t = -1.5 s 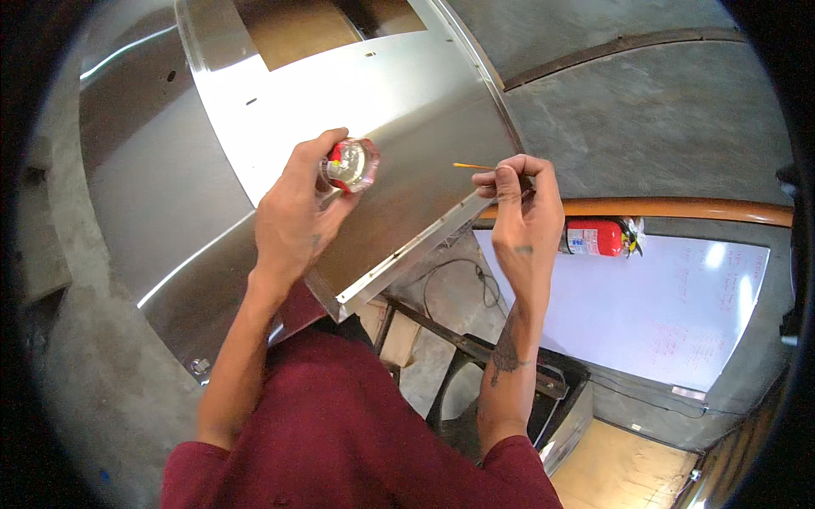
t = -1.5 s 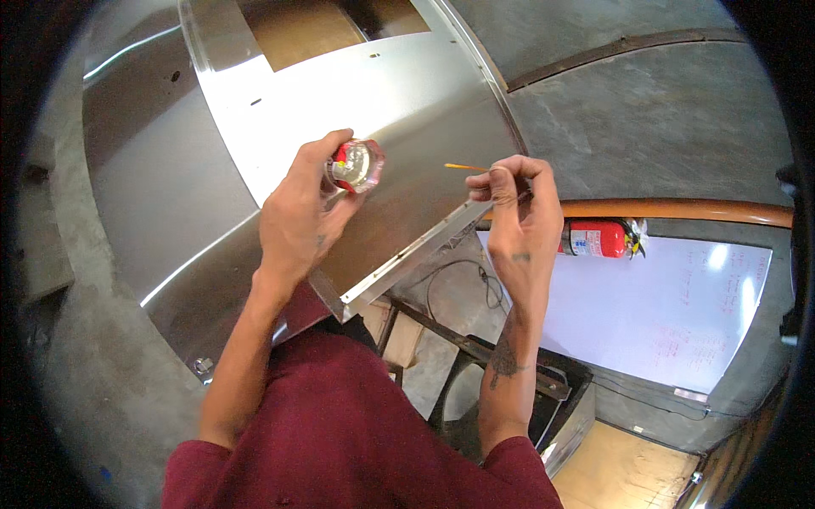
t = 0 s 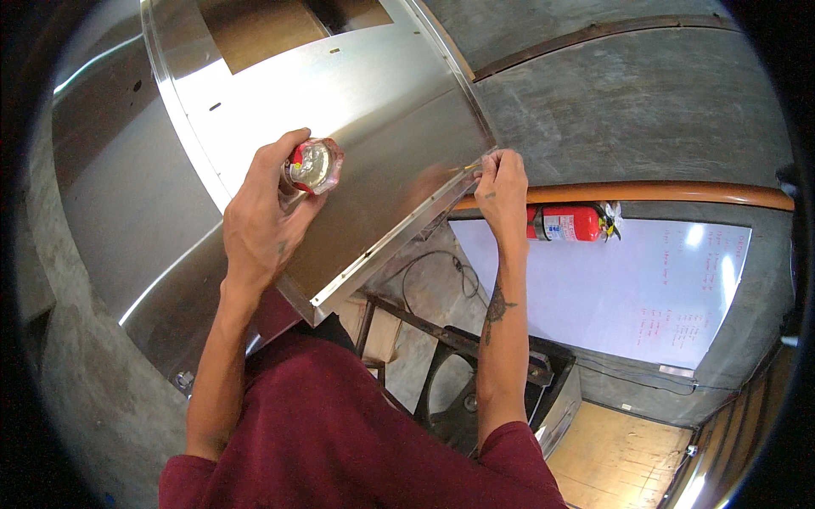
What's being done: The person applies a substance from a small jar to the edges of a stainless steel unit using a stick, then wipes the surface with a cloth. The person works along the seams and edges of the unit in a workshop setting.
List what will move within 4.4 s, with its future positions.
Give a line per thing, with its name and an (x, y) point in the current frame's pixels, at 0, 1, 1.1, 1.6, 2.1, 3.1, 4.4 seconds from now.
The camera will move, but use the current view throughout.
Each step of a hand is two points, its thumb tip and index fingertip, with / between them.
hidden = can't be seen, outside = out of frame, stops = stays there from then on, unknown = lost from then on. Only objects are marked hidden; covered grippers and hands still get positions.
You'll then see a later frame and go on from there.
thin orange applicator stick: (469, 167) (469, 170) (469, 170) (480, 171) (380, 158) (497, 145) (486, 157)
right hand: (487, 160)/(491, 162) (485, 158)/(490, 160) (484, 159)/(490, 160) (497, 160)/(499, 163) (409, 161)/(420, 157) (514, 139)/(515, 144) (499, 144)/(502, 147)

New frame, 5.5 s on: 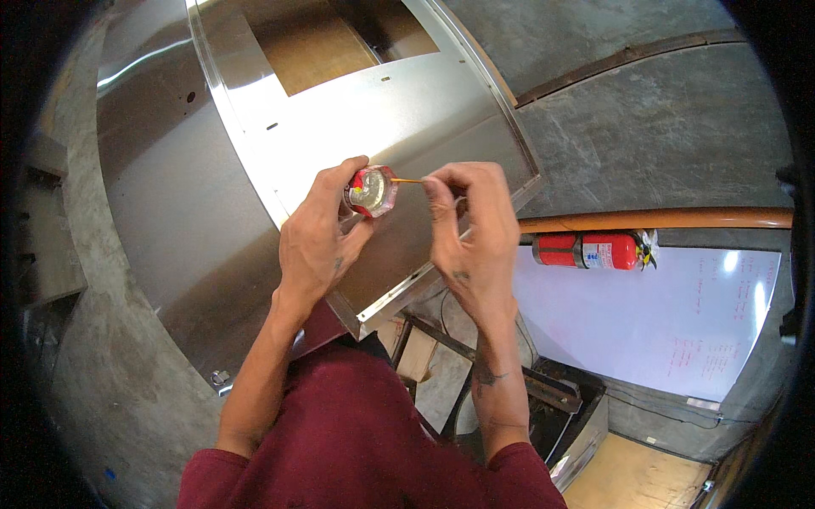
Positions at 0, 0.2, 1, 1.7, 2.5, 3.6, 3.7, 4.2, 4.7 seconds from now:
thin orange applicator stick: (409, 181) (388, 181) (559, 178) (547, 178) (545, 180) (545, 179) (545, 179) (551, 190) (548, 187)
right hand: (432, 187)/(443, 179) (401, 188)/(410, 176) (571, 186)/(568, 188) (559, 181)/(558, 186) (557, 182)/(556, 187) (557, 182)/(557, 187) (557, 181)/(556, 187) (563, 197)/(557, 198) (559, 193)/(554, 197)

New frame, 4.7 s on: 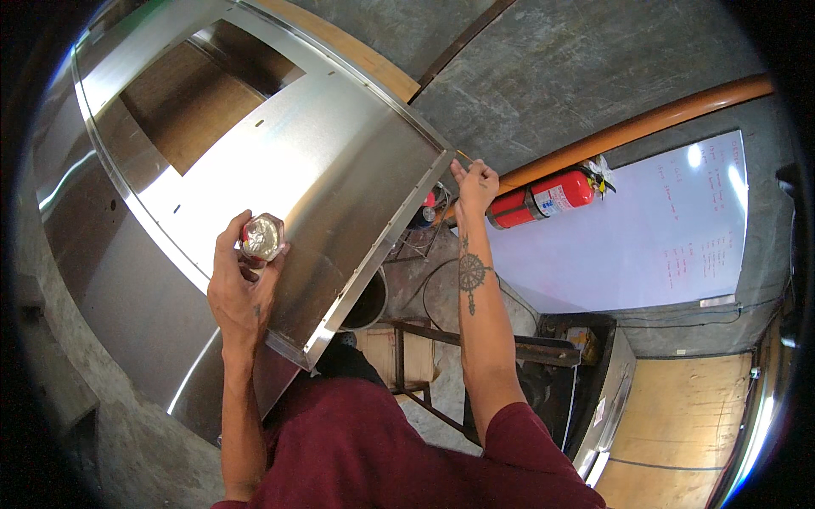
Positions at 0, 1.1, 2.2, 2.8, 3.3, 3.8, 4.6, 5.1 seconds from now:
small clear jar with red label: (261, 239) hidden (263, 238) (262, 240) (264, 236) (259, 402) outside outside
thin orange applicator stick: (466, 158) (467, 157) (466, 157) (465, 158) (472, 175) (367, 387) outside hidden
right hand: (479, 159)/(476, 164) (480, 160)/(477, 165) (480, 160)/(477, 165) (480, 161)/(477, 166) (489, 184)/(483, 187) (400, 397)/(398, 378) outside unknown

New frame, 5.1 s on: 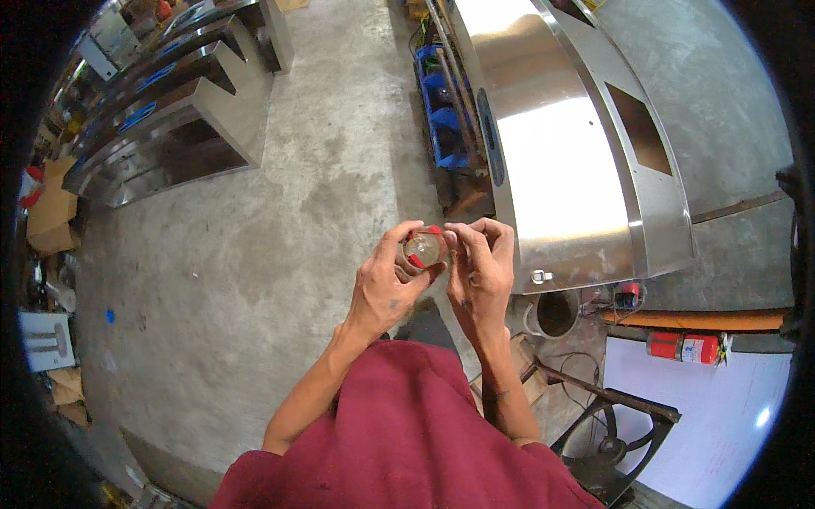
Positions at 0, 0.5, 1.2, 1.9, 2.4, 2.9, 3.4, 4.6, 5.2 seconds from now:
small clear jar with red label: (423, 249) (401, 150) (403, 85) (443, 190) hidden hidden hidden hidden hidden
left hand: (436, 269)/(418, 223) (417, 168)/(398, 134) (398, 100)/(406, 78) (331, 177)/(319, 170) (333, 168)/(322, 161) (333, 169)/(323, 163) (349, 179)/(343, 171) (688, 328)/(683, 339) (655, 333)/(654, 335)
right hand: (451, 241)/(456, 226) (422, 149)/(441, 119) (397, 89)/(414, 69) (438, 193)/(446, 185) (453, 219)/(459, 210) (455, 215)/(463, 208) (414, 207)/(423, 208) (457, 390)/(456, 394) (535, 339)/(535, 341)

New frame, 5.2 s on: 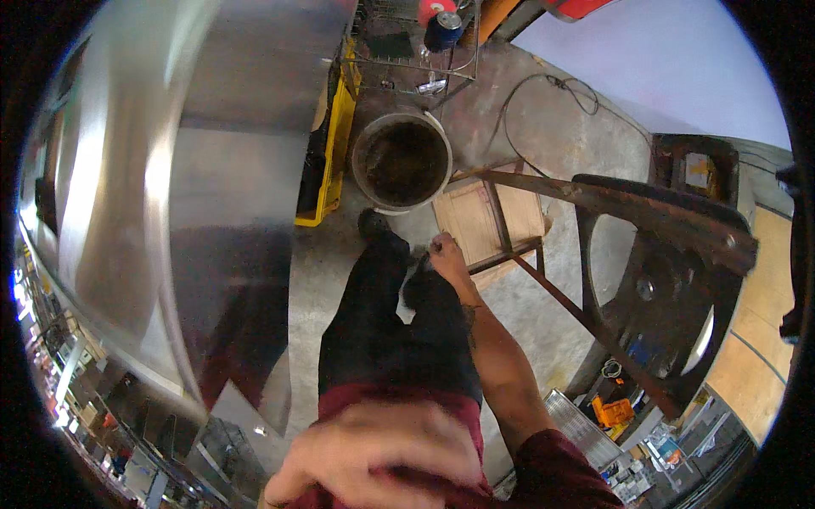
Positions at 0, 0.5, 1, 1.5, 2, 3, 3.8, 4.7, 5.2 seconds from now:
beige cloth rag: hidden hidden hidden (408, 179) (418, 176) (416, 178) (417, 176) (408, 192) (403, 158)
left hand: (433, 476)/(458, 450) (366, 266)/(341, 263) (356, 260)/(336, 259) (369, 272)/(348, 270) (381, 287)/(363, 282) (382, 298)/(362, 292) (384, 289)/(364, 288) (369, 268)/(351, 269) (387, 214)/(372, 194)
right hand: (431, 246)/(436, 240) (408, 175)/(414, 167) (405, 164)/(406, 162) (404, 182)/(401, 168) (416, 170)/(414, 161) (417, 162)/(412, 161) (421, 163)/(413, 163) (402, 188)/(401, 177) (410, 178)/(408, 164)

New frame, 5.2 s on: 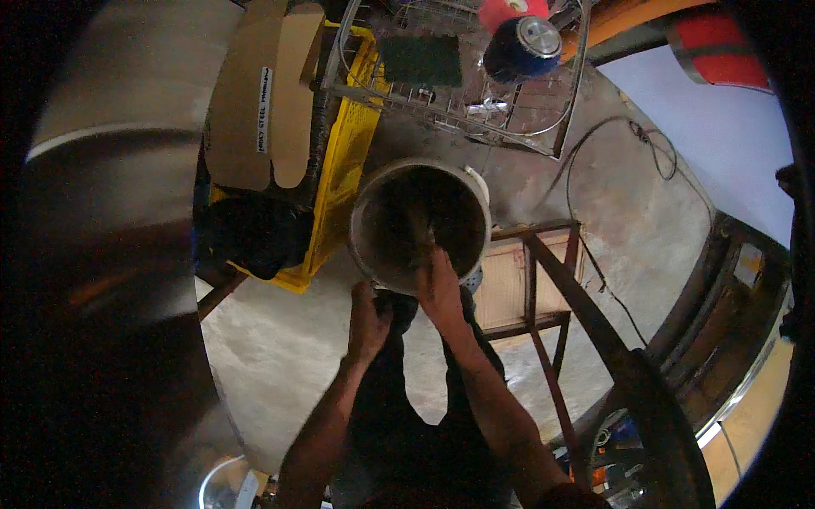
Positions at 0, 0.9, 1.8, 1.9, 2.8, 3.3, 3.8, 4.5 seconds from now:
beige cloth rag: (422, 235) (446, 275) (430, 258) (435, 254) (436, 243) (444, 271) (436, 260) (438, 242)
left hand: (388, 304)/(373, 275) (429, 291)/(436, 256) (442, 219)/(449, 226) (451, 219)/(451, 224) (456, 222)/(436, 215) (455, 218)/(483, 216) (466, 217)/(470, 222) (442, 214)/(436, 207)
right hand: (426, 268)/(427, 246) (449, 267)/(453, 238) (439, 238)/(416, 247) (432, 240)/(416, 245) (424, 245)/(438, 235) (447, 244)/(418, 248) (420, 255)/(417, 254) (418, 254)/(430, 232)

